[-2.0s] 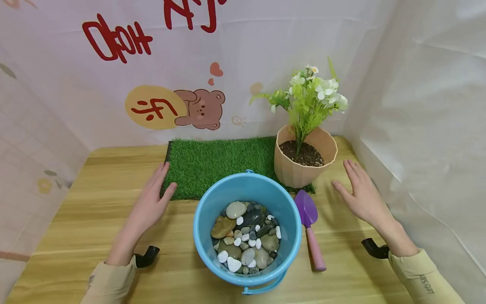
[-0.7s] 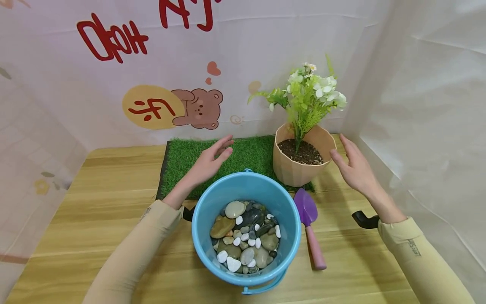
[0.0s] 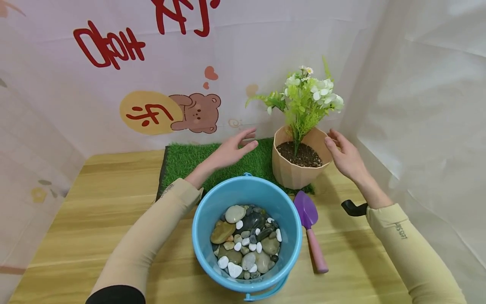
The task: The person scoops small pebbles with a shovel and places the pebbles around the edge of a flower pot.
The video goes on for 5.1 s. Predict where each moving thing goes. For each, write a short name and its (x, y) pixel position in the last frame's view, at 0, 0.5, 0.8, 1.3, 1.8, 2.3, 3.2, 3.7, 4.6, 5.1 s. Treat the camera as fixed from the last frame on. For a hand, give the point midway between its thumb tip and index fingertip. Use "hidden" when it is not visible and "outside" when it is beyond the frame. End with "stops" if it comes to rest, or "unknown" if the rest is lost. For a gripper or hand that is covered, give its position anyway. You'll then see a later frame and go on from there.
peach flower pot with white flowers: (301, 158) (297, 157) (295, 158) (291, 159) (271, 153) (248, 157) (242, 157) stops
left hand: (258, 134) (273, 139) (274, 143) (269, 147) (248, 143) (225, 148) (219, 150) (218, 152) (204, 174) (207, 188)
right hand: (330, 132) (325, 132) (325, 135) (320, 132) (300, 126) (275, 132) (269, 136) (273, 142) (300, 203) (309, 225)

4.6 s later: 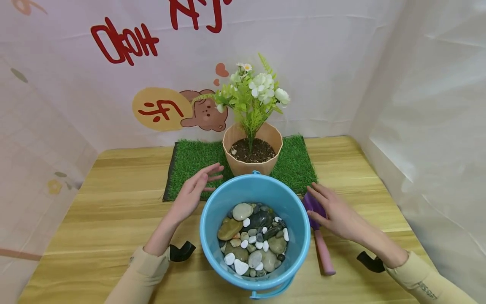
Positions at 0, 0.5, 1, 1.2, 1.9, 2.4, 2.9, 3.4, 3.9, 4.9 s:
purple shovel with pink handle: (317, 229) (317, 229) (317, 227) (317, 227) (318, 221) (327, 210) (337, 189) (309, 194) (287, 202) (265, 198)
left hand: (214, 169) (216, 182) (223, 187) stops
right hand: (309, 201) (318, 223) (321, 232) (321, 233) (331, 231) (338, 218) (351, 198) (324, 200) (305, 208) (288, 210)

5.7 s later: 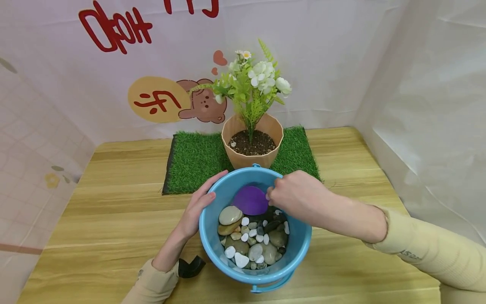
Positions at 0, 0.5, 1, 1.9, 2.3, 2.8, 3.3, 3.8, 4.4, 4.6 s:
purple shovel with pink handle: (265, 199) (267, 201) (259, 214) (259, 225) (262, 222) (283, 202) (296, 169) (298, 146) (292, 132) (289, 130)
large pale oval pebble: (230, 215) (230, 216) (228, 228) (226, 238) (224, 235) (242, 208) (255, 168) (263, 142) (262, 131) (260, 129)
right hand: (280, 200) (280, 206) (274, 218) (267, 229) (268, 224) (292, 205) (307, 172) (306, 148) (299, 135) (296, 133)

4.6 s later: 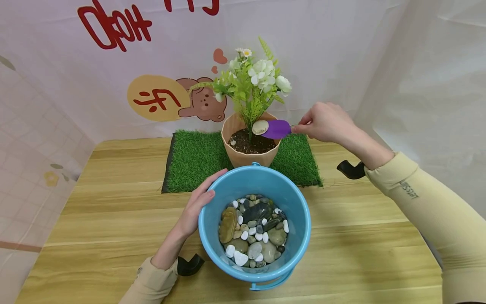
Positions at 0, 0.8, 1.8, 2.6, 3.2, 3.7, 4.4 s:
purple shovel with pink handle: (289, 129) (279, 126) (293, 140) (293, 205) (286, 215) (277, 220) (266, 216)
large pale oval pebble: (260, 127) (259, 137) stops
scoop of small mixed pebbles: hidden hidden hidden (251, 232) (251, 232) (245, 230) (240, 230)
right hand: (296, 132) (288, 125) (313, 147) (315, 212) (309, 217) (287, 225) (276, 221)

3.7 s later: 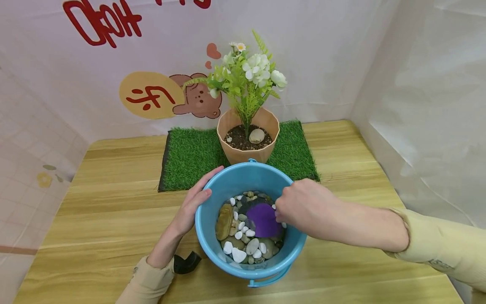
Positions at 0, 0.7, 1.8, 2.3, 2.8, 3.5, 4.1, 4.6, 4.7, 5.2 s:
purple shovel with pink handle: (274, 217) (263, 214) (255, 219) (257, 220) (262, 220) (273, 201) (280, 175) (282, 153) (283, 149) (275, 137)
scoop of small mixed pebbles: (242, 228) (237, 228) (233, 230) (232, 232) (231, 235) (236, 210) (242, 176) (247, 147) (248, 144) (245, 131)
right hand: (285, 222) (273, 218) (264, 222) (265, 223) (268, 223) (281, 203) (291, 177) (291, 155) (291, 151) (281, 139)

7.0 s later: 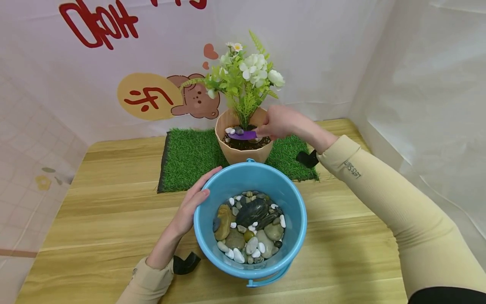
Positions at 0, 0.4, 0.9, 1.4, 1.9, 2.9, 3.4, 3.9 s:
purple shovel with pink handle: (254, 134) (264, 133) (273, 128) (283, 131) (287, 149) (276, 199) (265, 211) (252, 218)
right hand: (265, 137) (274, 132) (285, 129) (290, 135) (295, 153) (290, 205) (276, 218) (261, 221)

